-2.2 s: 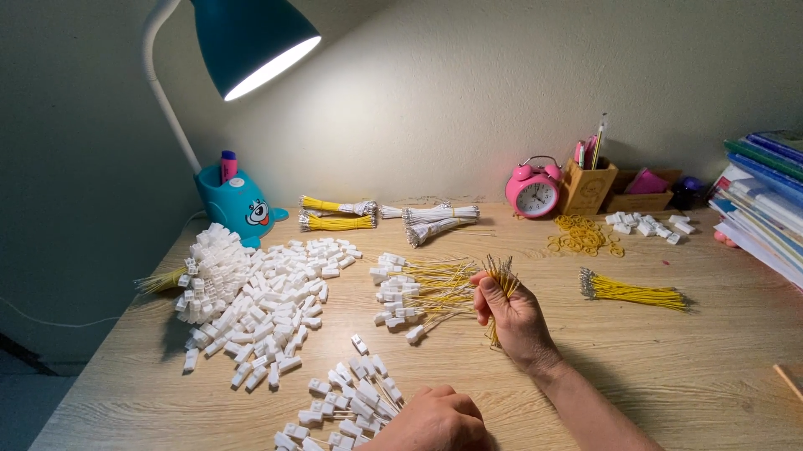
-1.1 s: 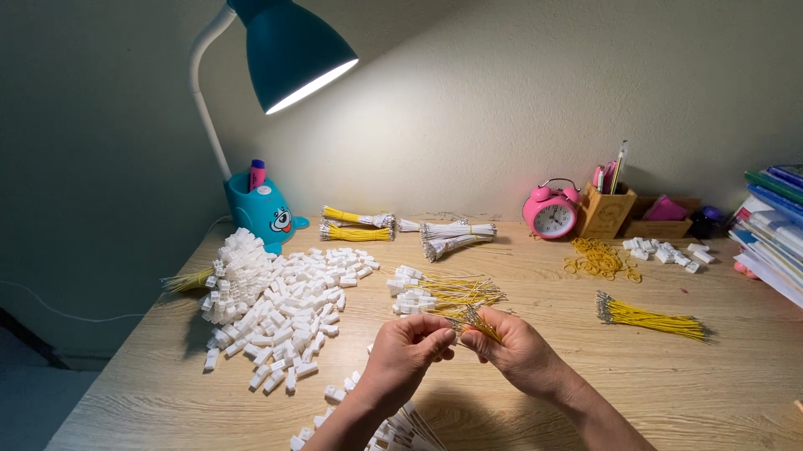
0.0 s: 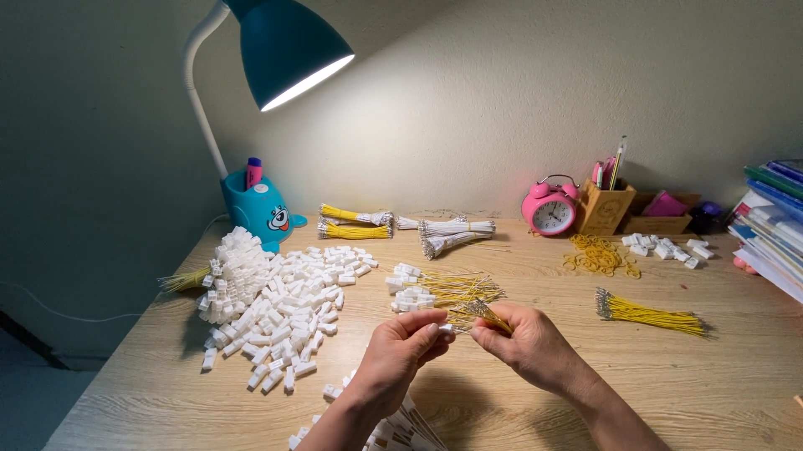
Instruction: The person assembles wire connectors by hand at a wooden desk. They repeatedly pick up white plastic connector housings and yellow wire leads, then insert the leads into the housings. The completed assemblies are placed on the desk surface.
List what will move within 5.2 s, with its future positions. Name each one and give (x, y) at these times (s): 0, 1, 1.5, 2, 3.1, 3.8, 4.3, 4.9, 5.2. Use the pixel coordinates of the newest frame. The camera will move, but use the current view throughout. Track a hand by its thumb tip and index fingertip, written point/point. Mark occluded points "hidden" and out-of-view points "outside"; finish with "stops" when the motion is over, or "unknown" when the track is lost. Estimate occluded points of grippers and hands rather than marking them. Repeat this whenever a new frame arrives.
bunch of yellow wire leads: (492, 318) (486, 321) (478, 327) (555, 280) (523, 313) (480, 339) stops
white connector with wire: (445, 328) (450, 335) (451, 338) (428, 300) hidden hidden hidden hidden hidden
left hand: (438, 327)/(447, 316) (442, 328)/(450, 324) (443, 331)/(448, 332) (432, 312)/(440, 306) (412, 411)/(419, 387) (439, 349)/(442, 341) (437, 346)/(436, 349) (424, 343)/(429, 334) (430, 346)/(430, 336)
right hand: (474, 331)/(489, 344) (475, 334)/(494, 345) (462, 335)/(495, 348) (531, 285)/(521, 276) (506, 308)/(492, 305) (457, 347)/(461, 356) (454, 348)/(458, 353) (460, 353)/(465, 362) (460, 351)/(468, 362)

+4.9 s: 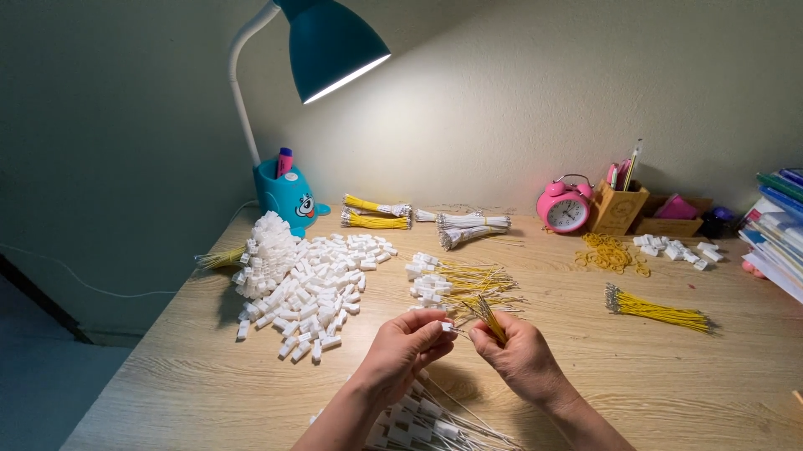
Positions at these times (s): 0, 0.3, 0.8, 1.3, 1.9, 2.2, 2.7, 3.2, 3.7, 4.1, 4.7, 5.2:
bunch of yellow wire leads: (493, 323) (491, 322) (483, 327) (507, 305) (529, 297) (505, 302) (455, 309) (476, 307) stops
white connector with wire: (447, 327) (449, 328) (457, 336) (431, 298) (419, 342) (419, 342) (413, 322) hidden hidden hidden hidden hidden
left hand: (441, 324)/(445, 317) (446, 327)/(446, 319) (456, 336)/(455, 329) (437, 305)/(440, 295) (423, 381)/(428, 364) (420, 378)/(423, 371) (418, 380)/(421, 376) (436, 324)/(440, 308) (434, 324)/(437, 332) (433, 321)/(434, 328) (422, 306)/(431, 318) (427, 308)/(433, 319)
right hand: (473, 335)/(478, 344) (474, 334)/(481, 345) (465, 334)/(486, 352) (493, 312)/(488, 320) (513, 295)/(521, 322) (493, 310)/(497, 322) (443, 313)/(456, 323) (457, 322)/(463, 329) (453, 332)/(453, 334) (454, 329)/(457, 329) (462, 326)/(468, 334) (458, 327)/(471, 337)

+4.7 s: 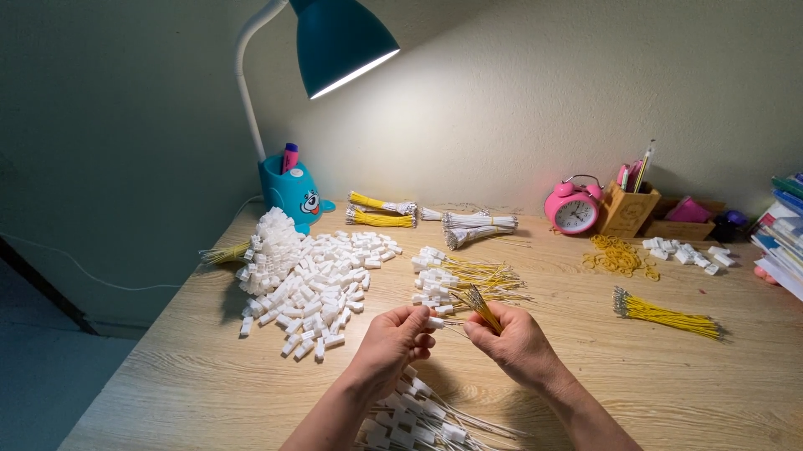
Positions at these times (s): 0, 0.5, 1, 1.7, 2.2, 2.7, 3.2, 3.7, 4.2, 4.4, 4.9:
bunch of yellow wire leads: (484, 313) (478, 314) (480, 314) (470, 321) (560, 274) (521, 301) (507, 300) (482, 318) (482, 317) (485, 315) (490, 311)
white connector with wire: (435, 322) (438, 324) (440, 324) (444, 327) (415, 313) (418, 314) (418, 314) hidden hidden hidden hidden
left hand: (427, 306)/(436, 319) (432, 308)/(437, 320) (434, 311)/(436, 322) (440, 315)/(441, 325) (420, 278)/(421, 280) (414, 366)/(413, 357) (423, 353)/(423, 351) (453, 318)/(453, 322) (447, 315)/(446, 323) (446, 313)/(446, 319) (435, 314)/(442, 308)
right hand: (467, 326)/(472, 336) (463, 328)/(476, 338) (466, 328)/(474, 338) (456, 327)/(480, 345) (550, 267)/(538, 280) (510, 298)/(494, 296) (493, 299)/(482, 297) (462, 325)/(471, 336) (464, 322)/(472, 334) (465, 323)/(467, 326) (472, 322)/(485, 333)

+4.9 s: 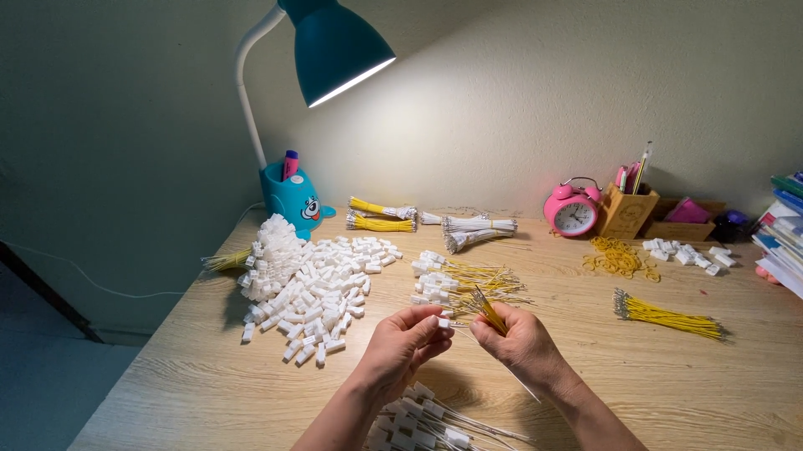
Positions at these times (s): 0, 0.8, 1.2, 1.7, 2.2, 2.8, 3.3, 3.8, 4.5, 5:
bunch of yellow wire leads: (491, 314) (477, 323) (477, 323) (553, 279) (511, 295) (489, 314) (485, 322) stops
white connector with wire: (445, 323) (450, 329) (452, 330) (419, 323) (416, 323) hidden hidden hidden hidden hidden
left hand: (436, 319)/(442, 313) (443, 325)/(446, 319) (446, 329)/(448, 322) (421, 319)/(426, 290) (432, 415)/(434, 402) (448, 334)/(449, 330) (448, 323)/(450, 326) (438, 316)/(444, 321) stops
right hand: (473, 325)/(485, 337) (469, 332)/(484, 343) (463, 330)/(479, 344) (539, 273)/(538, 296) (498, 299)/(502, 314) (471, 324)/(490, 341) (466, 328)/(484, 347) (474, 326)/(501, 340) (472, 326)/(493, 341) (473, 326)/(492, 340)

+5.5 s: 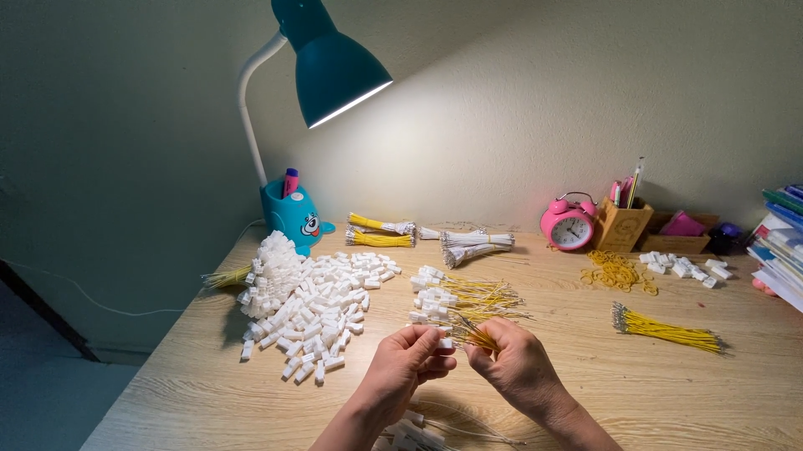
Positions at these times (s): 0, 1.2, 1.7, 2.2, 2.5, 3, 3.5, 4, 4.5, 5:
bunch of yellow wire leads: (478, 336) (550, 293) (497, 315) (455, 342) (473, 330) (474, 345) (477, 342) (486, 336) (486, 337) (480, 340)
white connector with wire: (445, 342) (421, 339) (416, 339) (416, 339) hidden hidden hidden hidden hidden hidden
white connector with wire: hidden (409, 397) (409, 401) (416, 374) (433, 350) (442, 350) (445, 359) (442, 349) (444, 351) (449, 354)
left hand: (438, 330)/(444, 337) (429, 316)/(432, 321) (420, 397)/(420, 373) (424, 384)/(422, 377) (443, 358)/(442, 352) (442, 347)/(443, 348) (447, 352)/(447, 354) (439, 345)/(443, 340) (439, 345)/(448, 339) (443, 349)/(450, 343)
right hand: (471, 346)/(486, 356) (541, 304)/(530, 308) (486, 323)/(489, 335) (437, 354)/(458, 361) (463, 337)/(460, 347) (459, 357)/(471, 368) (460, 353)/(471, 363) (470, 346)/(484, 357) (469, 347)/(487, 360) (466, 351)/(489, 365)

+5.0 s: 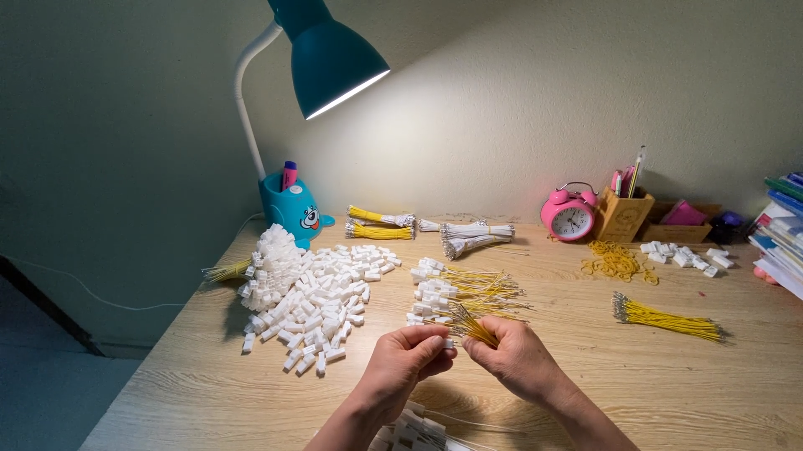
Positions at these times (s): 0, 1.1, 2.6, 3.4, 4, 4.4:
bunch of yellow wire leads: (478, 330) (611, 254) (483, 325) (484, 324) (480, 326) (473, 331)
white connector with wire: (448, 343) (417, 326) hidden hidden hidden hidden
left hand: (442, 339)/(448, 333) (429, 307)/(431, 302) (448, 330)/(451, 340) (436, 324)/(443, 326) (443, 329)/(448, 330) (448, 333)/(448, 339)
right hand: (464, 340)/(488, 354) (594, 259)/(579, 266) (467, 335)/(499, 347) (469, 331)/(496, 347) (469, 335)/(501, 350) (465, 341)/(491, 354)

